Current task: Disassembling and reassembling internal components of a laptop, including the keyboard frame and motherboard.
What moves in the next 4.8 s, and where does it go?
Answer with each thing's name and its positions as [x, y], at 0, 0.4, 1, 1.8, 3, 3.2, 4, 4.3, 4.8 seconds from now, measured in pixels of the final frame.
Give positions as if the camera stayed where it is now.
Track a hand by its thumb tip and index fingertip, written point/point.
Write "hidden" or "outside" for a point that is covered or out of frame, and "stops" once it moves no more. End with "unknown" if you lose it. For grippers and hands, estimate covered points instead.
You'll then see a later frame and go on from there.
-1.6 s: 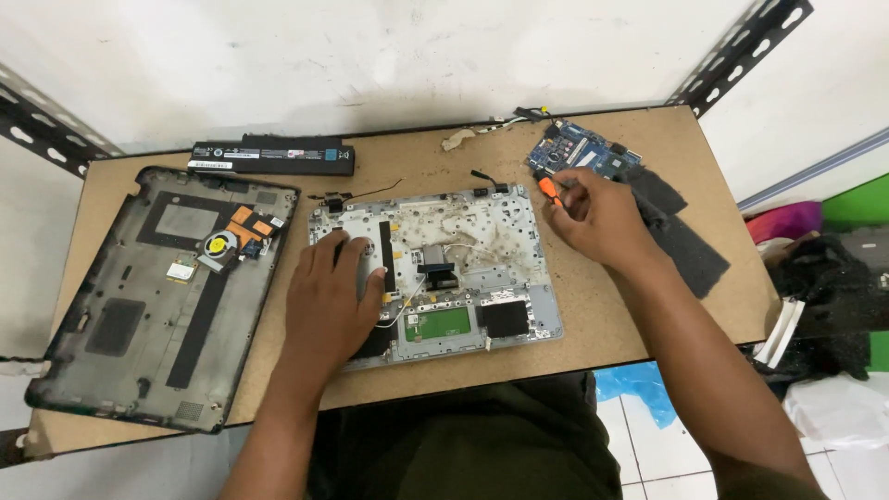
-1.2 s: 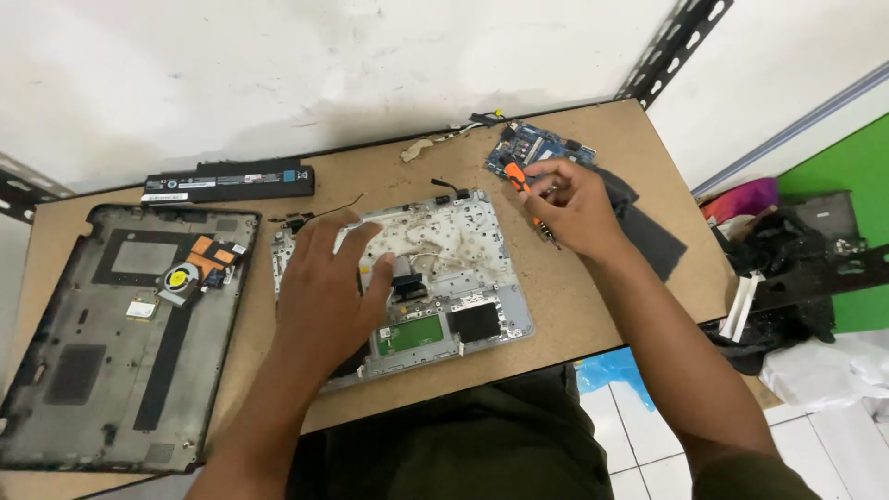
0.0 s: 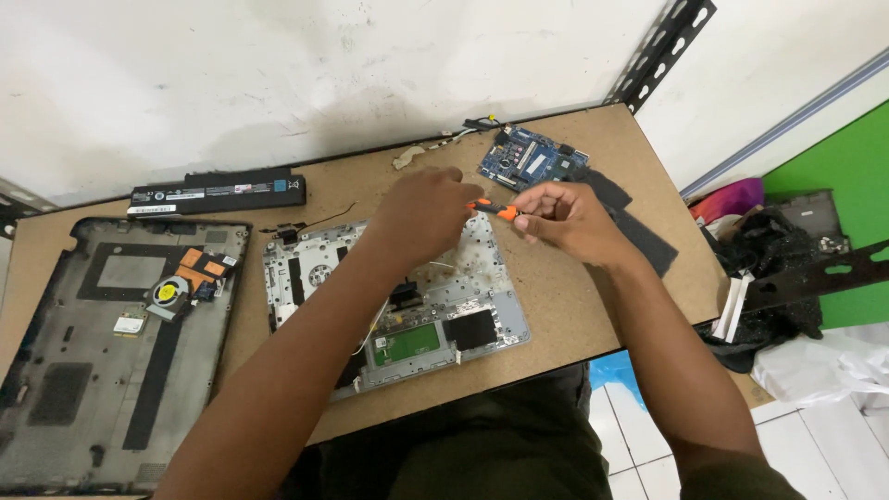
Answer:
orange and black screwdriver: [496, 210] [492, 210] [486, 209] [468, 203] [372, 212] [362, 211] [347, 213] stops
left hand: [466, 215]/[470, 208] [464, 215]/[463, 208] [459, 216]/[458, 210] [443, 210]/[445, 203] [352, 230]/[356, 200] [343, 229]/[344, 201] [335, 231]/[329, 211] stops
right hand: [517, 228]/[514, 208] [516, 227]/[514, 208] [517, 223]/[517, 212] [519, 217]/[518, 213] [517, 233]/[505, 223] stops

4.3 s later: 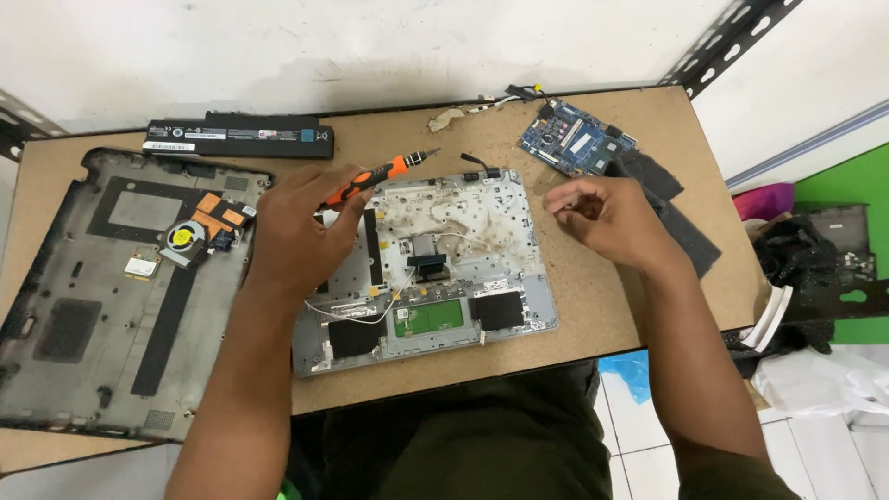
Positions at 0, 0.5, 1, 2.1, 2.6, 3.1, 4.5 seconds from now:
orange and black screwdriver: [381, 174] [377, 174] [374, 170] [370, 167] [392, 184] [391, 189] [400, 184]
left hand: [367, 192]/[362, 168] [364, 190]/[359, 169] [363, 188]/[358, 168] [364, 185]/[354, 162] [381, 205]/[385, 192] [379, 209]/[380, 199] [394, 208]/[389, 182]
right hand: [561, 221]/[544, 201] [563, 221]/[546, 202] [557, 231]/[550, 210] [530, 198]/[519, 179] [513, 202]/[508, 177] [506, 199]/[502, 176] [597, 178]/[587, 171]

